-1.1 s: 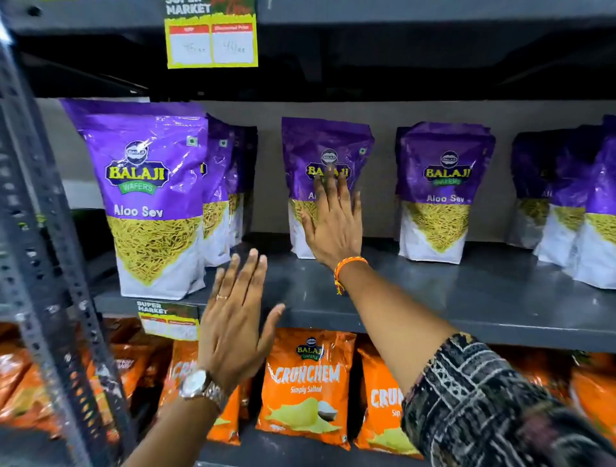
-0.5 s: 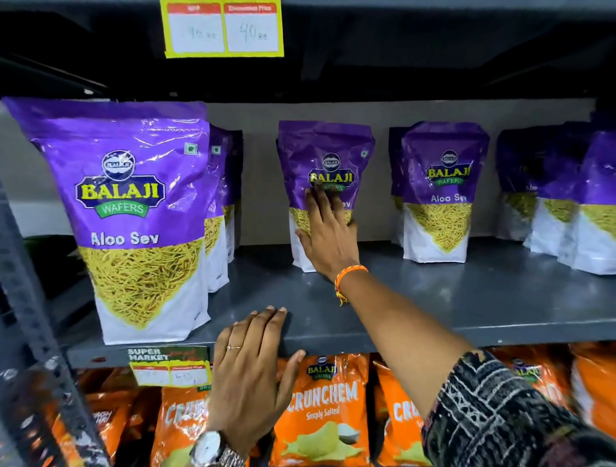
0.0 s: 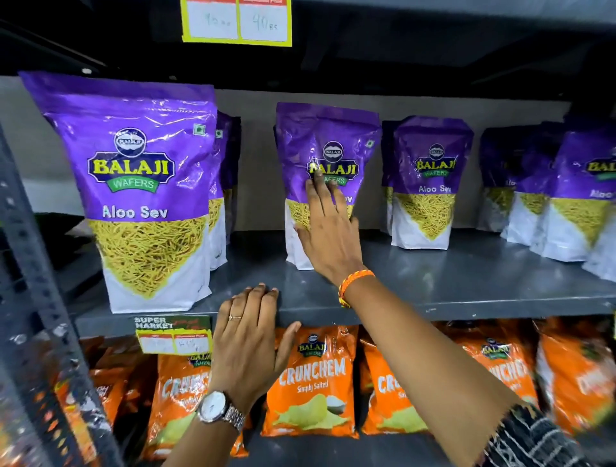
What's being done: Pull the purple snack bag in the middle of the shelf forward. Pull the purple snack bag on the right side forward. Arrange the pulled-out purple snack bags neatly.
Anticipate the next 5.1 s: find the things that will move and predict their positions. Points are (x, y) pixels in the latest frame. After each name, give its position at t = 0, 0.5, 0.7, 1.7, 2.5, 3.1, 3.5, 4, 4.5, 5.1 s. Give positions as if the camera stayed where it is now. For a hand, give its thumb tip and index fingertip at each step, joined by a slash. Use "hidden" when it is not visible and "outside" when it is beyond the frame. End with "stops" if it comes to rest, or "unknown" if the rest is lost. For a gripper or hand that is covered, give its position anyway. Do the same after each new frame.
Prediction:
purple Balaji Aloo Sev bag: (325, 186) (336, 192) (338, 193) (336, 193) (328, 195) stops
purple Balaji Aloo Sev bag: (428, 184) (428, 184) (428, 184) (428, 184) (428, 184) (430, 181) (433, 183) (465, 191) (526, 200) (508, 196)
left hand: (292, 318)/(267, 300) (293, 318)/(266, 299) (293, 319)/(265, 299) (293, 319)/(268, 296) (444, 298)/(418, 262) (433, 307)/(408, 285) (433, 308)/(407, 286) (436, 309)/(408, 289) stops
right hand: (299, 224)/(313, 183) (303, 241)/(322, 192) (303, 243)/(322, 193) (311, 241)/(329, 191) (430, 205)/(442, 177) (412, 214)/(421, 185) (433, 219)/(423, 193) (460, 230)/(457, 195) (518, 256)/(524, 214) (480, 254)/(497, 210)

